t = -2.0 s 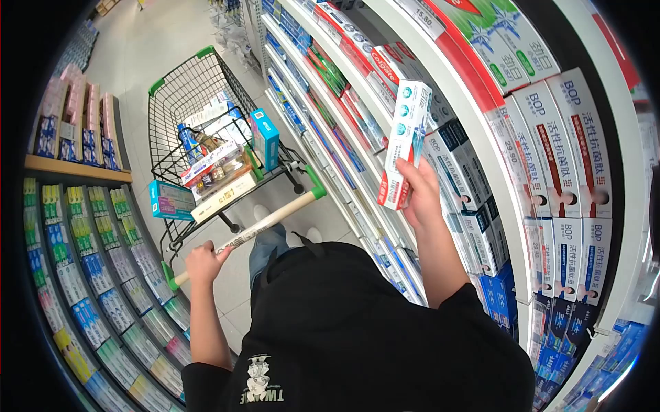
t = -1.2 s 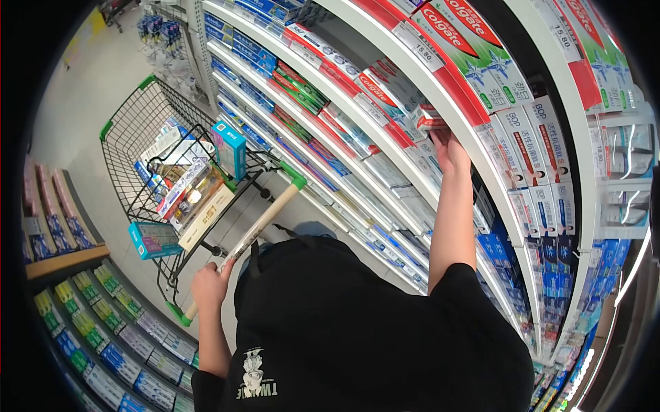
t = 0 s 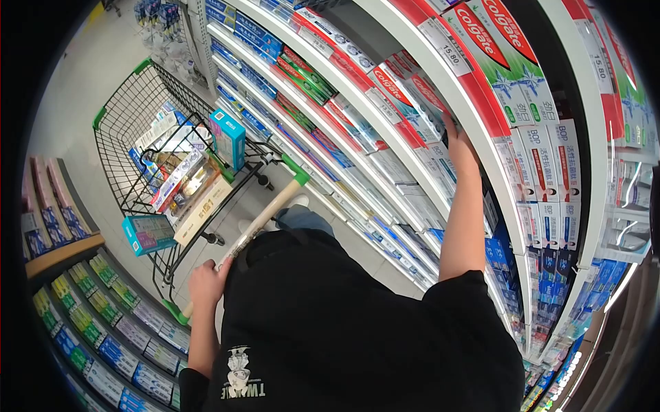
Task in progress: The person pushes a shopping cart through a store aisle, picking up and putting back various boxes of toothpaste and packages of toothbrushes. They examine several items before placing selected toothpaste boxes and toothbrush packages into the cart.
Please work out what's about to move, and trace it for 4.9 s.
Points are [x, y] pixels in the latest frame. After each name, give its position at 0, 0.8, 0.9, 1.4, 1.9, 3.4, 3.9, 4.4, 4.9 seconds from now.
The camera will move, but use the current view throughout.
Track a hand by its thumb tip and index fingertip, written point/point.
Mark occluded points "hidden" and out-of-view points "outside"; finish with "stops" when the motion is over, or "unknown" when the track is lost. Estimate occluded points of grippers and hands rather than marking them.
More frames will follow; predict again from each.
shopping cart with green trim: [180, 170] [183, 185] [174, 181] [174, 181] [174, 181] [174, 181] [173, 180] [173, 180] [170, 184]
red, white and teal Colgate toothpaste box: [430, 101] [415, 90] stops
white and purple toothpaste box: [178, 178] [178, 178] [178, 178] [184, 176] [266, 193] [185, 183] stops
gold toothbrush package: [192, 188] [192, 188] [192, 188] [192, 188] [192, 188] [192, 188] [195, 169] [190, 178] [144, 246]
left hand: [229, 260]/[213, 276] [228, 258]/[216, 275] [208, 235]/[202, 245] [170, 200]/[160, 189] [240, 233]/[221, 203] [219, 245]/[210, 241] [186, 201]/[173, 185] [179, 213]/[165, 201] [150, 268]/[147, 265]
right hand: [442, 116]/[462, 106] [421, 106]/[441, 95] [416, 118]/[432, 99] [362, 177]/[357, 162] [266, 203]/[239, 177] [252, 195]/[256, 187] [254, 193]/[265, 191] stops

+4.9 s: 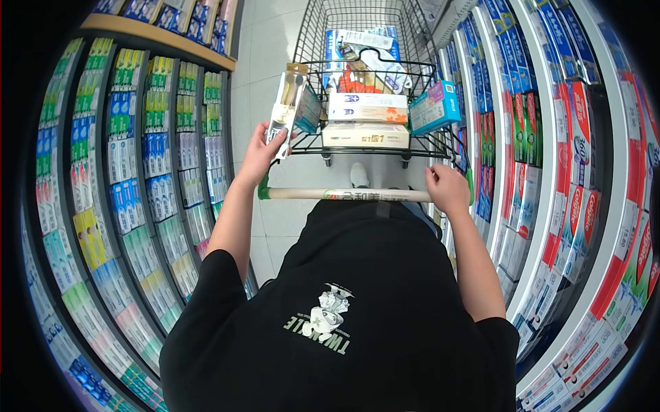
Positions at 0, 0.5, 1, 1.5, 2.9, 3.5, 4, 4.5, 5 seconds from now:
gold toothbrush package: [287, 108] [275, 116] [411, 179] [430, 186] [304, 110] [320, 116] [337, 139] [396, 157] [352, 129]
turquoise and pink box: [308, 109] [308, 109] [308, 109] [301, 104] [282, 106] [282, 106] [282, 106] [301, 104] [299, 103]
left hand: [285, 131]/[282, 126] [267, 131]/[281, 130] [389, 187]/[382, 180] [294, 94]/[282, 97] [287, 135]/[282, 119] [318, 131]/[312, 124] [287, 130]/[295, 124] [299, 101]/[282, 103] [289, 104]/[269, 98]
right hand: [428, 170]/[435, 178] [429, 171]/[434, 177] [433, 167]/[434, 158] [457, 185]/[458, 182] [435, 175]/[434, 165] [440, 187]/[435, 184] [415, 181]/[433, 152] [406, 172]/[403, 175] [343, 142]/[347, 129]

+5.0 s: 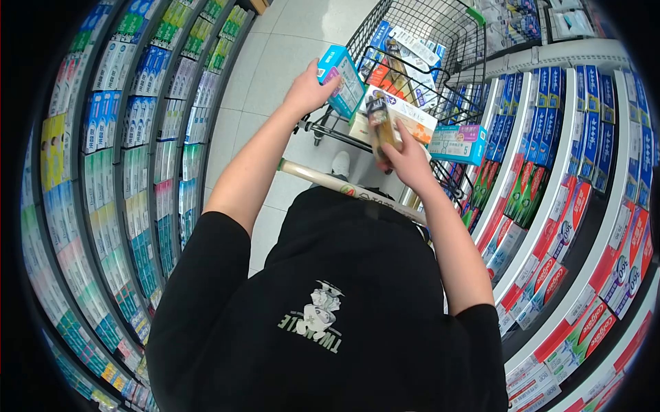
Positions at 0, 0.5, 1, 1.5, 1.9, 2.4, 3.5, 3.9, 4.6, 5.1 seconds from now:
shopping cart with green trim: [405, 93] [405, 93] [405, 93] [412, 104] [411, 112] [394, 136] [401, 154] [400, 159] [399, 166] [411, 164]
red, white and teal Colgate toothpaste box: [543, 291] [543, 291] [543, 291] [543, 291] [543, 291] [543, 291] [543, 291] [546, 285] [393, 173] [402, 181]
gold toothbrush package: [381, 129] [348, 102] [313, 154] stops
turquoise and pink box: [341, 80] [335, 76] [310, 128] stops
red Colgate 360 toothpaste box: [570, 221] [570, 221] [570, 221] [573, 221] [578, 199] [397, 165] [397, 158] stops
left hand: [340, 79]/[316, 61] [333, 87]/[306, 70] [323, 125]/[310, 109] [379, 211]/[357, 200] [378, 221]/[354, 210] [346, 232]/[328, 221] [342, 245]/[327, 240] stops
right hand: [384, 143]/[387, 131] [322, 120]/[337, 107] [427, 189]/[434, 177] [557, 251]/[577, 250] [571, 232]/[583, 229] [422, 196]/[424, 184] [521, 277]/[537, 278] [530, 302]/[545, 303] [398, 190]/[398, 173] [394, 199]/[398, 179]

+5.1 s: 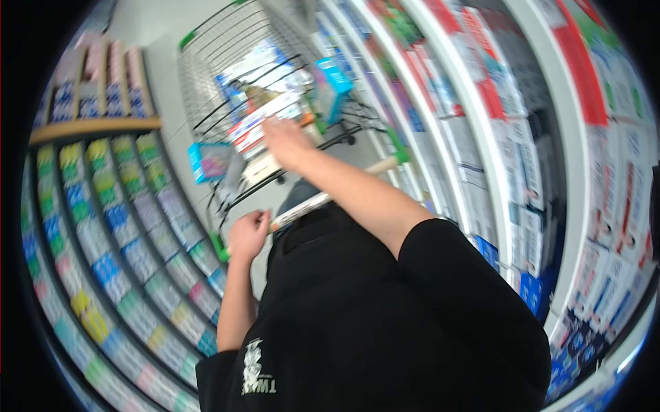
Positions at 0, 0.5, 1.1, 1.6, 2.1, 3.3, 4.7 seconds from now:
shopping cart with green trim: [266, 108] [272, 110] [263, 125] [248, 123] [275, 111] [250, 202] [274, 261]
dark teal and white toothpaste box: hidden [533, 140] [449, 150] [274, 117] [276, 108] [292, 178] [292, 178]
dark teal and white toothpaste box: hidden [538, 234] [538, 234] [538, 234] hidden [484, 234] [542, 227]
left hand: [269, 213]/[263, 221] [272, 212]/[264, 218] [331, 194]/[319, 154] [257, 148]/[245, 131] [255, 138]/[247, 115] [311, 260]/[296, 256] [331, 304]/[316, 297]
right hand: [274, 142]/[266, 127] [527, 159]/[551, 146] [465, 183]/[484, 164] [337, 173]/[338, 159] [340, 176]/[348, 174] [474, 261]/[498, 261] [532, 240]/[555, 234]

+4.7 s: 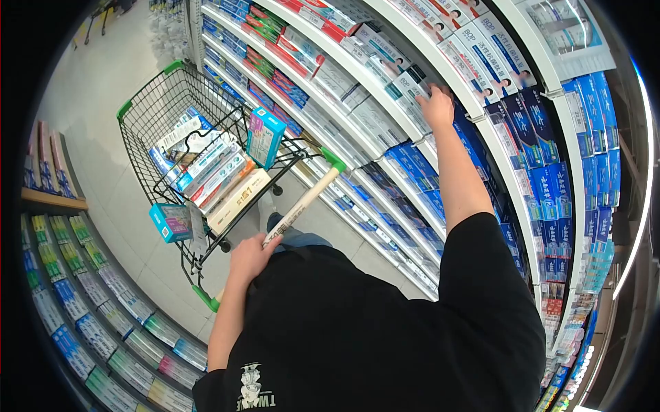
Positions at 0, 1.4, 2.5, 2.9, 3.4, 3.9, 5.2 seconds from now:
shopping cart with green trim: [206, 165] [226, 163] [197, 177] [208, 172] [237, 174] [269, 181] [336, 268]
bright blue toothpaste box: [469, 139] [467, 142] [230, 182] [232, 184] [273, 259] stops
left hand: [280, 238]/[264, 249] [275, 239]/[264, 249] [212, 196]/[200, 204] [214, 204]/[186, 197] [283, 231]/[268, 244] [293, 246]/[274, 257] [355, 312]/[339, 325]
right hand: [417, 96]/[431, 84] [468, 166]/[486, 154] [292, 198]/[291, 194] [296, 200]/[296, 199] [292, 201]/[300, 202] [397, 223]/[403, 204] [438, 267]/[447, 245]

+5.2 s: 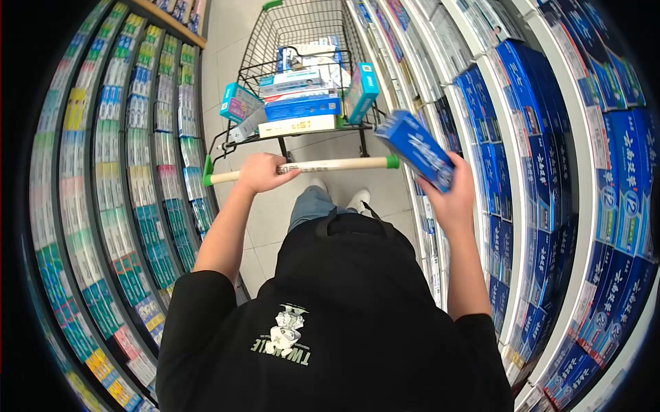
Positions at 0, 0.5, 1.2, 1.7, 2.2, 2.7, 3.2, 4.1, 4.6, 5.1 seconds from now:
shopping cart with green trim: [299, 88] [294, 116] [305, 161] [317, 212] [338, 244] [355, 278] [363, 306] [369, 321] [382, 323] [377, 327]
dark blue toothpaste box with white lettering: [418, 151] [313, 121] [310, 154] stops
gold and silver toothpaste box: hidden hidden hidden [516, 367] [516, 367] [517, 368] [502, 369] [410, 307] [418, 325] [418, 325]
left hand: [297, 172]/[274, 174] [311, 214]/[285, 216] [288, 243]/[269, 248] [298, 284]/[277, 278] [313, 309]/[293, 303] [327, 327]/[308, 324] [345, 352]/[324, 348] [358, 369]/[339, 366] [359, 367]/[343, 365] [360, 372]/[347, 364]
right hand: [419, 180]/[447, 155] [311, 142]/[310, 117] [380, 243]/[391, 233] [380, 278]/[389, 269] [415, 325]/[433, 313] [510, 369]/[523, 375] [494, 374]/[506, 379] [409, 320]/[410, 313] [469, 378]/[476, 382] [497, 390]/[505, 396]

